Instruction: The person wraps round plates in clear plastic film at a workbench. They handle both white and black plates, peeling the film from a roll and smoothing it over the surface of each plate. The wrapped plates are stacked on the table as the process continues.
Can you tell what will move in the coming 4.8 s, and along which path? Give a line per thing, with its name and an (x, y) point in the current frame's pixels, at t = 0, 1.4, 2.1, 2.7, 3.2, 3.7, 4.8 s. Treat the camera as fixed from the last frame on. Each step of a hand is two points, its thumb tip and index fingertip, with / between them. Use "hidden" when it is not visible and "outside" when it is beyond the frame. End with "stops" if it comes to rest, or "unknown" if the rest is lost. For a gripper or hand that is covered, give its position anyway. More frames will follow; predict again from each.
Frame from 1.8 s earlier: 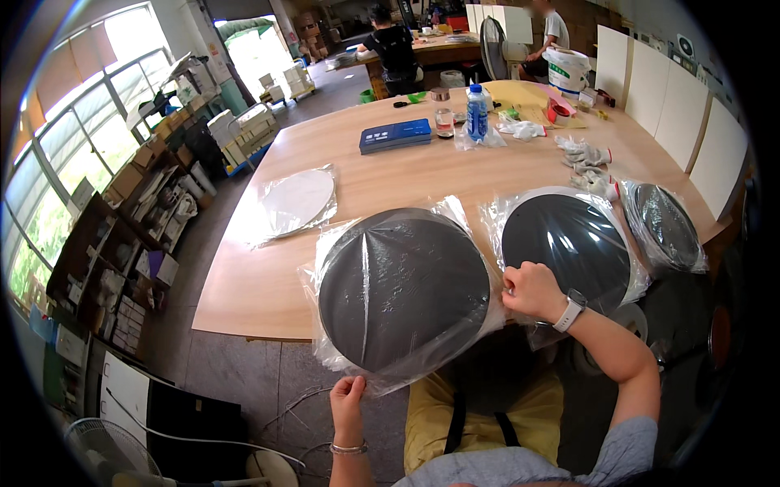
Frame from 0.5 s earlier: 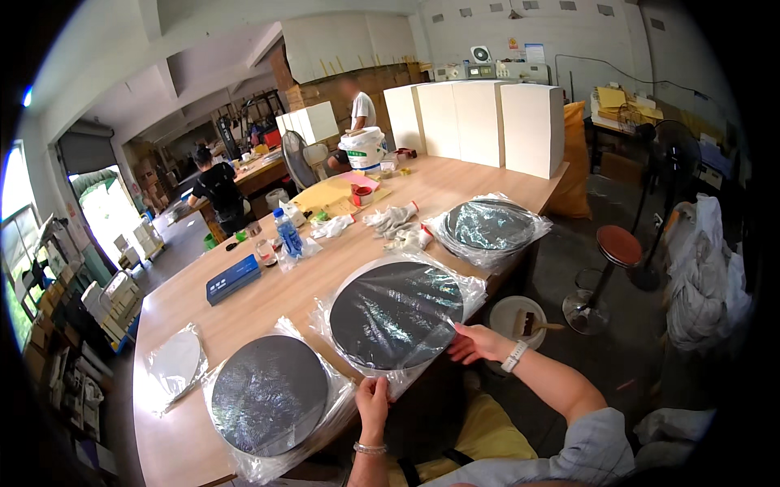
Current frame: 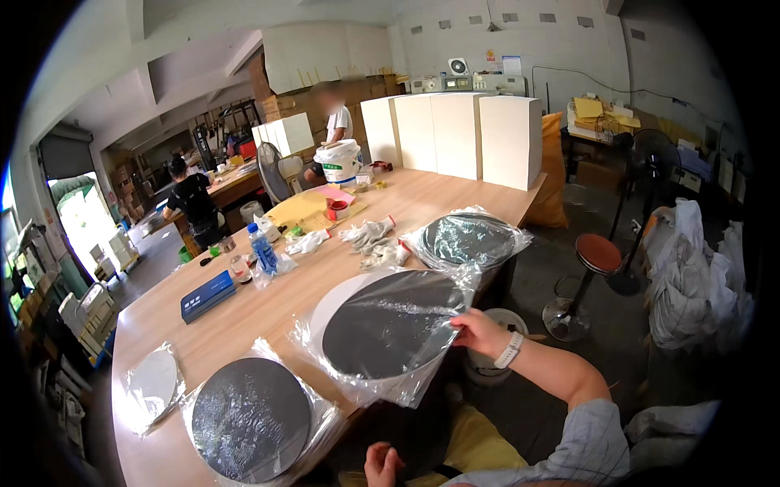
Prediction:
black discs in clear plastic bag: (394, 324) (471, 240) stops
left hand: (390, 449)/(387, 443) (281, 457)/(274, 452) (284, 455)/(278, 453) (281, 472)/(264, 463) (261, 473)/(255, 468) outside (250, 486)/(244, 480)
right hand: (454, 316)/(450, 318) (373, 381)/(367, 381) (285, 422)/(274, 423) (279, 426)/(266, 428) (271, 441)/(256, 451) (269, 444)/(255, 451) (316, 431)/(308, 428)

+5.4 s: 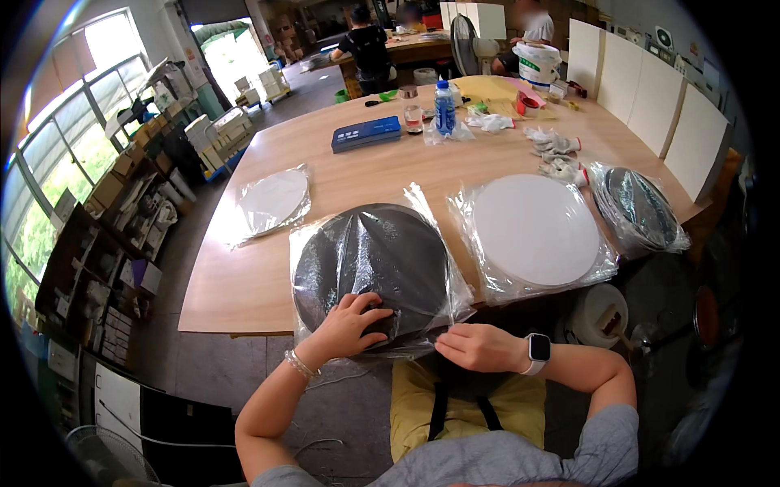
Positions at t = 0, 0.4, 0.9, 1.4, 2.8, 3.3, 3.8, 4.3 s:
left hand: (380, 337)/(386, 313) (380, 345)/(384, 313) (381, 344)/(383, 312) (374, 356)/(378, 330) (390, 349)/(383, 330) (375, 336)/(376, 328) (386, 349)/(381, 330) (384, 339)/(389, 327)
right hand: (451, 346)/(444, 339) (466, 330)/(459, 326) (482, 337)/(485, 332) (455, 365)/(441, 356) (438, 337)/(431, 315) (438, 337)/(430, 318) stops

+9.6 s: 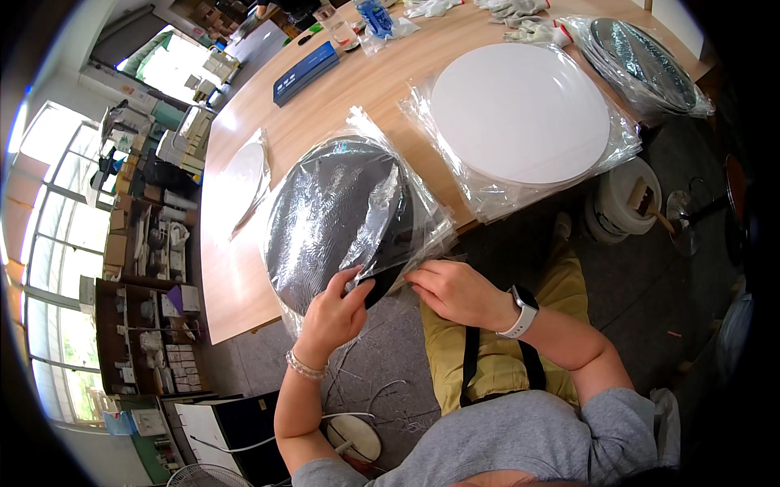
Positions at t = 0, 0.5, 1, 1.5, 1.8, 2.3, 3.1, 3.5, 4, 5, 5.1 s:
single matte black disc: hidden hidden hidden hidden hidden hidden (332, 240) (329, 245) (384, 378) (646, 65) (646, 65)
left hand: (365, 301)/(368, 285) (372, 305)/(366, 285) (374, 302)/(369, 283) (372, 305)/(366, 283) (359, 300)/(371, 280) (375, 306)/(366, 283) (347, 277)/(338, 276) (393, 321)/(373, 295) (382, 309)/(373, 284) (517, 175)/(508, 169) (515, 174)/(509, 169)

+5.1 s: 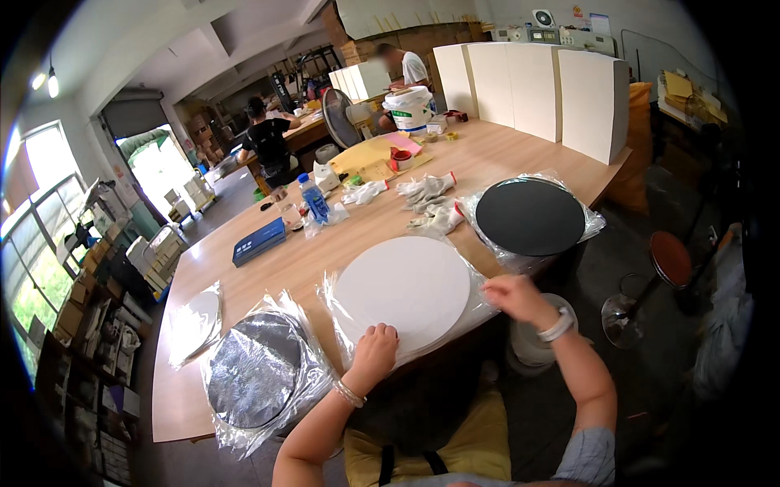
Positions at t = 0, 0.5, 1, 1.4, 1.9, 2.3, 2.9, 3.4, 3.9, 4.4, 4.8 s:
white discs in clear plastic bag: (402, 293) (405, 286) (403, 292) (403, 291) (404, 289) (401, 292) (401, 292) (405, 293) (414, 290) (419, 294) (419, 294)
left hand: (397, 342)/(392, 339) (384, 325)/(391, 317) (387, 330)/(397, 322) (398, 353)/(400, 318) (401, 352)/(402, 315) (408, 343)/(402, 315) (403, 345)/(397, 317) (420, 345)/(416, 327) (415, 347)/(413, 336) (419, 344)/(416, 338) (411, 336)/(419, 330)
right hand: (491, 291)/(486, 289) (399, 344)/(398, 337) (403, 356)/(402, 351) (429, 320)/(414, 308) (422, 330)/(420, 323) (439, 341)/(432, 326) (477, 346)/(465, 326) (477, 341)/(469, 336) (467, 342)/(461, 338) (466, 351)/(463, 349) (465, 354)/(461, 347)

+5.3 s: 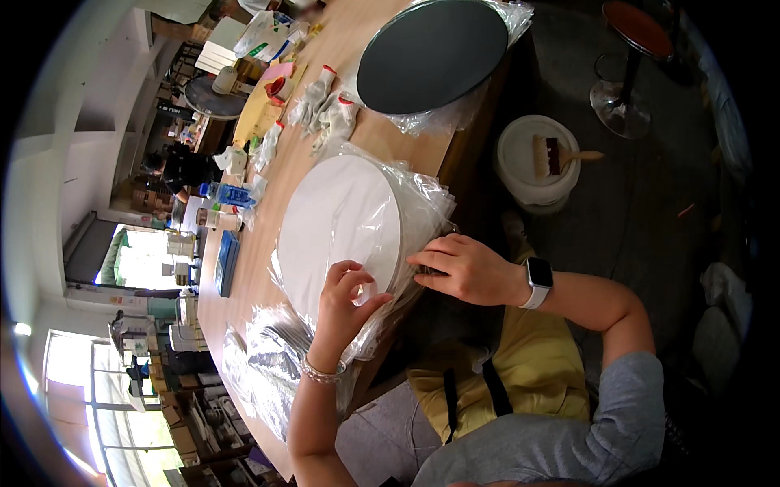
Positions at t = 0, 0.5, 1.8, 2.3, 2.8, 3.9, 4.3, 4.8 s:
left hand: (388, 297)/(369, 281) (379, 293)/(368, 276) (381, 295)/(371, 276) (383, 295)/(372, 274) (369, 290)/(373, 267) (383, 295)/(374, 269) (373, 290)/(374, 271) (365, 290)/(371, 269)

